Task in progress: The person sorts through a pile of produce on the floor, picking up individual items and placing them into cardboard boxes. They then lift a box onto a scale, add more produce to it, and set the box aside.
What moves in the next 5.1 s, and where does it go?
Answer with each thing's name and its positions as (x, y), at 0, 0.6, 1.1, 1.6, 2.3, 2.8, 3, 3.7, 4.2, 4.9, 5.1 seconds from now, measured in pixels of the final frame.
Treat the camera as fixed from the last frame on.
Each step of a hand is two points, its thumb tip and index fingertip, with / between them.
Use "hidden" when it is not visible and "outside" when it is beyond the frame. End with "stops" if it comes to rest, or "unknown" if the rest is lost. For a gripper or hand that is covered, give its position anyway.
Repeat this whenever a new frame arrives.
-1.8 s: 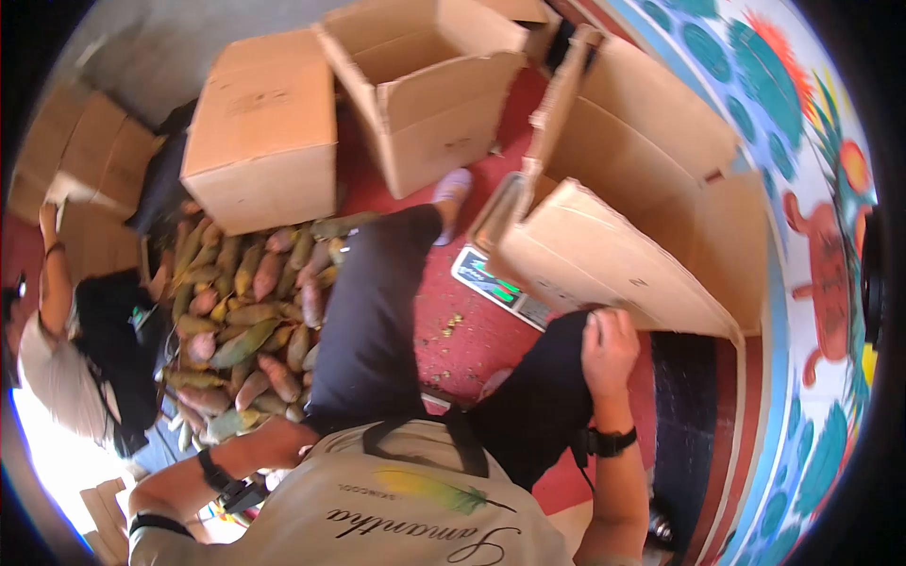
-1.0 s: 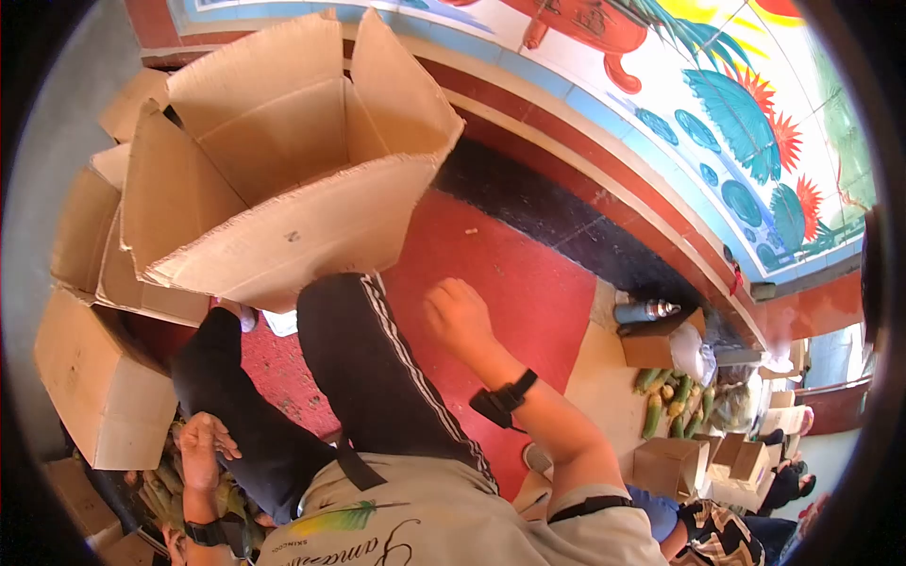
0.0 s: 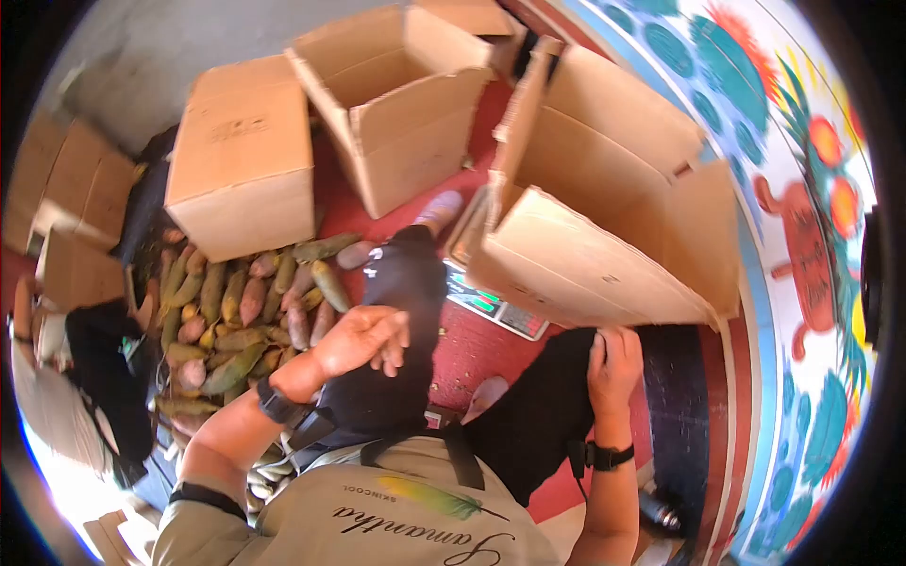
plump pink radish: (191, 374) (191, 374) (180, 366) (175, 362) (194, 357) (284, 220) (354, 147) (603, 217) (545, 240) hidden hidden
left hand: (402, 314)/(400, 344) (296, 357)/(292, 356) (208, 369)/(196, 351) (197, 373)/(197, 366) (203, 362)/(195, 351) (268, 263)/(263, 225) (290, 231)/(273, 165) (561, 224)/(571, 185) (549, 211)/(555, 197) (480, 265)/(470, 222) (500, 264)/(477, 237)
right hand: (601, 338)/(604, 333) (604, 343)/(604, 336) (598, 335)/(599, 328) (590, 333)/(591, 326) (574, 327)/(580, 322) (650, 289)/(685, 265) (639, 289)/(670, 272) (622, 346)/(633, 341) (629, 338)/(638, 330) (638, 305)/(656, 297) (641, 304)/(659, 297)

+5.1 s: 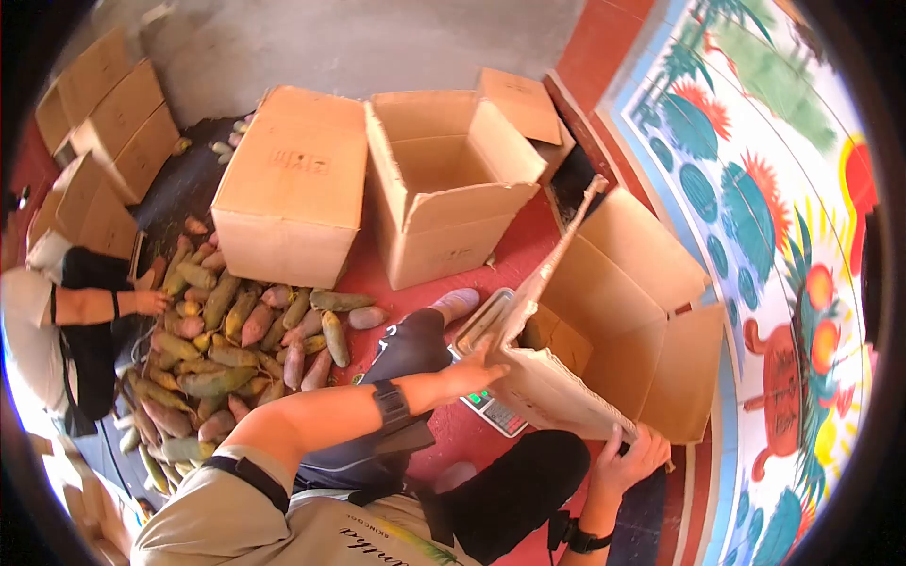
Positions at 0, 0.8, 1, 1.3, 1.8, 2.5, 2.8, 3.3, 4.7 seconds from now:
open cardboard box with torn flaps: (602, 325) (600, 330) (603, 330) (603, 331) (598, 333) (599, 333) (599, 333) (600, 334) (583, 335)
left hand: (509, 370)/(492, 340) (523, 364)/(515, 321) (522, 355)/(517, 321) (524, 352)/(514, 322) (524, 361)/(513, 317) (518, 364)/(508, 318) (517, 363)/(507, 320) (515, 365)/(505, 321) (237, 391)/(229, 366)
right hand: (620, 425)/(637, 422) (628, 427)/(642, 422) (629, 426)/(643, 421) (628, 418)/(645, 412) (621, 428)/(645, 416) (579, 442)/(586, 429) (579, 443)/(584, 431) (579, 441)/(583, 431) (578, 435)/(581, 427)

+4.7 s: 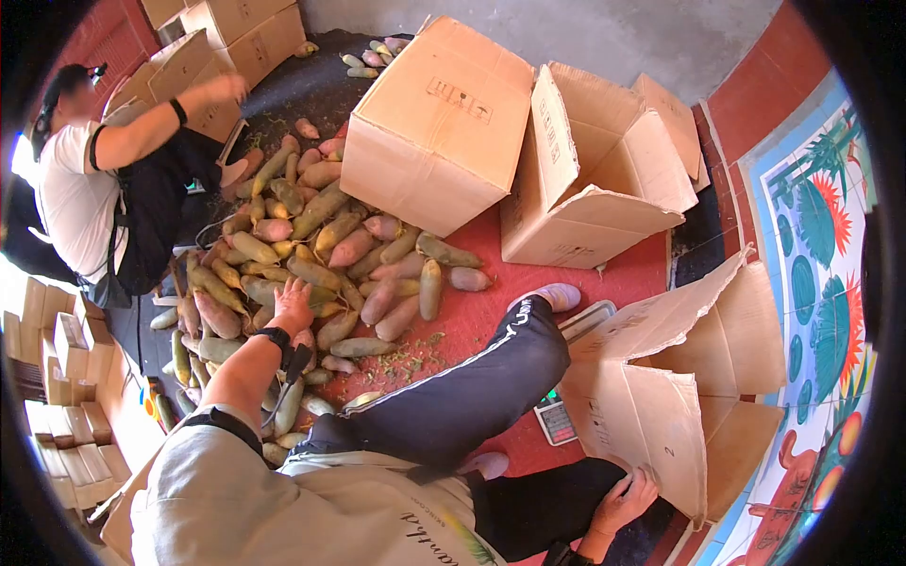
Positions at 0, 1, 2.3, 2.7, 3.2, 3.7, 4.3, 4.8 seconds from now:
stout pale green radish: hidden hidden hidden (327, 307) (337, 323) (404, 303) (532, 414) (558, 460)
left hand: (308, 311)/(307, 283) (304, 322)/(305, 303) (311, 296)/(317, 271) (311, 317)/(310, 303) (339, 324)/(328, 312) (394, 315)/(388, 311) (492, 412)/(503, 408) (519, 443)/(542, 435)
right hand: (632, 476)/(638, 469) (632, 477)/(638, 470) (630, 473)/(636, 464) (630, 472)/(636, 464) (630, 471)/(636, 465) (632, 474)/(637, 468) (622, 484)/(658, 464) (593, 498)/(593, 499)

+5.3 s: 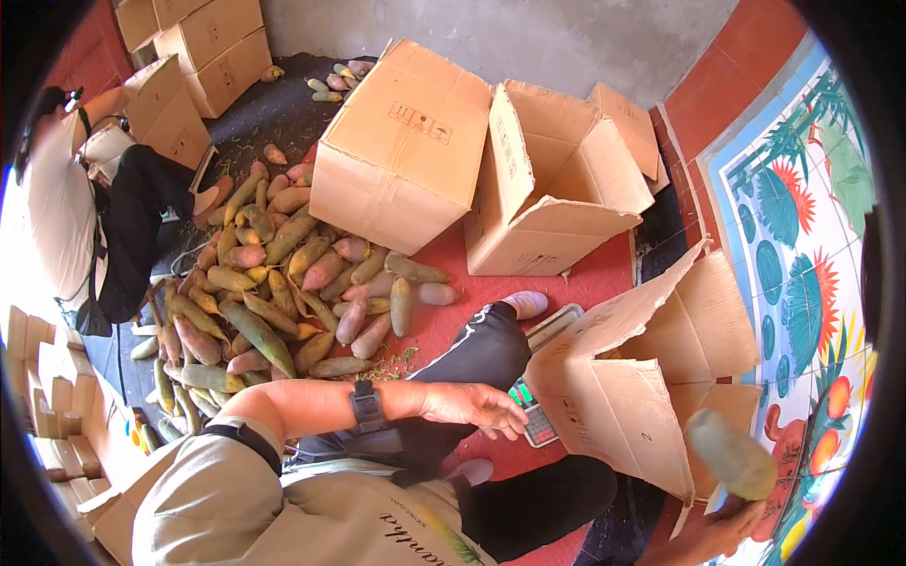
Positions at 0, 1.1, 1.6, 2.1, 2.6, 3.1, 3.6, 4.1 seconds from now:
left hand: (508, 426)/(524, 423) (502, 423)/(522, 424) (508, 424)/(525, 423) (508, 422)/(528, 421) (347, 299)/(355, 296) (287, 371)/(289, 363) (279, 371)/(280, 358) (261, 318)/(263, 294)
right hand: (748, 483)/(756, 486) (693, 464)/(695, 458) (626, 475)/(633, 469) (610, 467)/(616, 460) stops

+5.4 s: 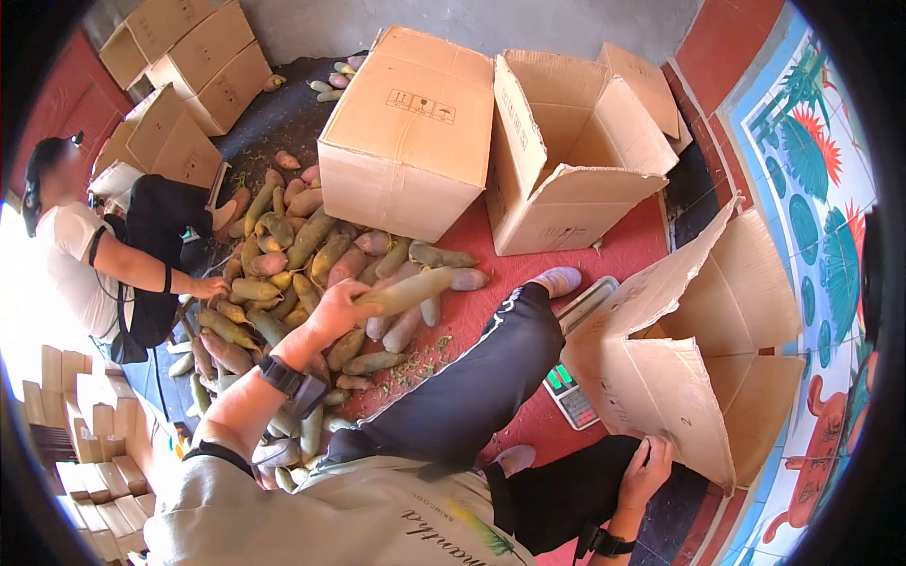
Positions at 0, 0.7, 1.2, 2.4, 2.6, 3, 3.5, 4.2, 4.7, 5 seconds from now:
slender yellow-green radish: (403, 293) (551, 443) (747, 407) hidden hidden hidden hidden hidden hidden hidden
long green radish: hidden hidden hidden hidden hidden (334, 426) (362, 347) (519, 409) (736, 374) (738, 380)
left hand: (378, 311)/(371, 299) (507, 428)/(529, 409) (340, 371)/(334, 368) (317, 409)/(317, 405) (319, 414)/(321, 410) (323, 433)/(326, 421) (351, 347)/(344, 324) (448, 362)/(462, 347) (452, 317)/(466, 321) (402, 314)/(410, 309)
right hand: (649, 443)/(651, 438) (576, 480)/(606, 443) (762, 430)/(773, 420) (754, 427)/(750, 422) (753, 428)/(749, 423) (752, 428)/(748, 423) (748, 433)/(748, 427) (571, 451)/(608, 421) (727, 455)/(771, 444) (747, 435)/(767, 425)

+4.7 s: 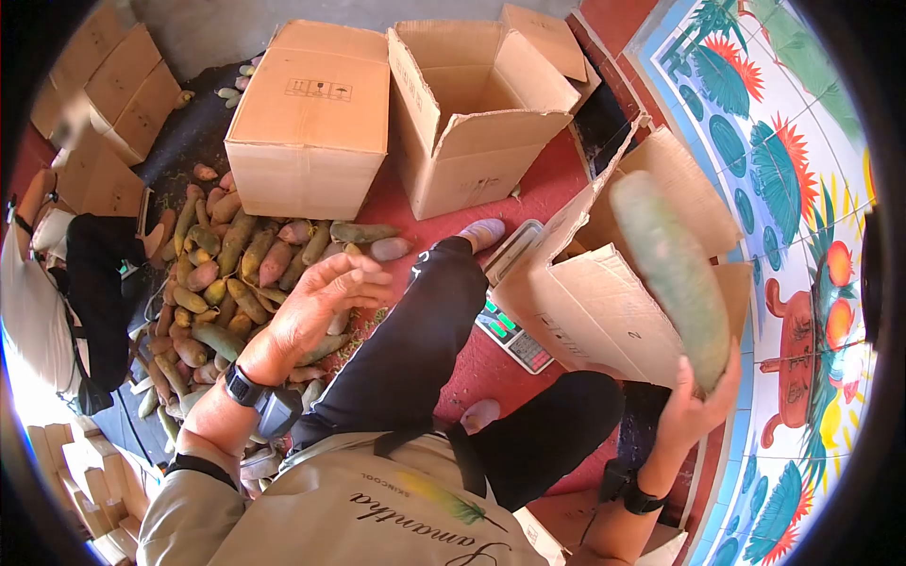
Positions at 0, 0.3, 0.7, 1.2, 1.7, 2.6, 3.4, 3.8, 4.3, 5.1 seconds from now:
purplish pink radish: (316, 300) (316, 300) (316, 300) (316, 300) (316, 290) (347, 260) (663, 324) (685, 321) hidden hidden
left hand: (360, 269)/(376, 272) (328, 288)/(334, 283) (313, 337)/(309, 335) (325, 314)/(315, 283) (321, 302)/(326, 277) (321, 263)/(321, 256) (397, 269)/(416, 255) (309, 296)/(312, 295) (285, 361)/(280, 352) (336, 349)/(334, 322)
right hand: (686, 359)/(733, 339) (704, 338)/(725, 325) (711, 335)/(706, 327) (713, 345)/(704, 340) (715, 347)/(707, 341) (683, 350)/(691, 336) (656, 366)/(705, 345) (699, 332)/(710, 319) (685, 330)/(686, 321) (678, 341)/(693, 328)

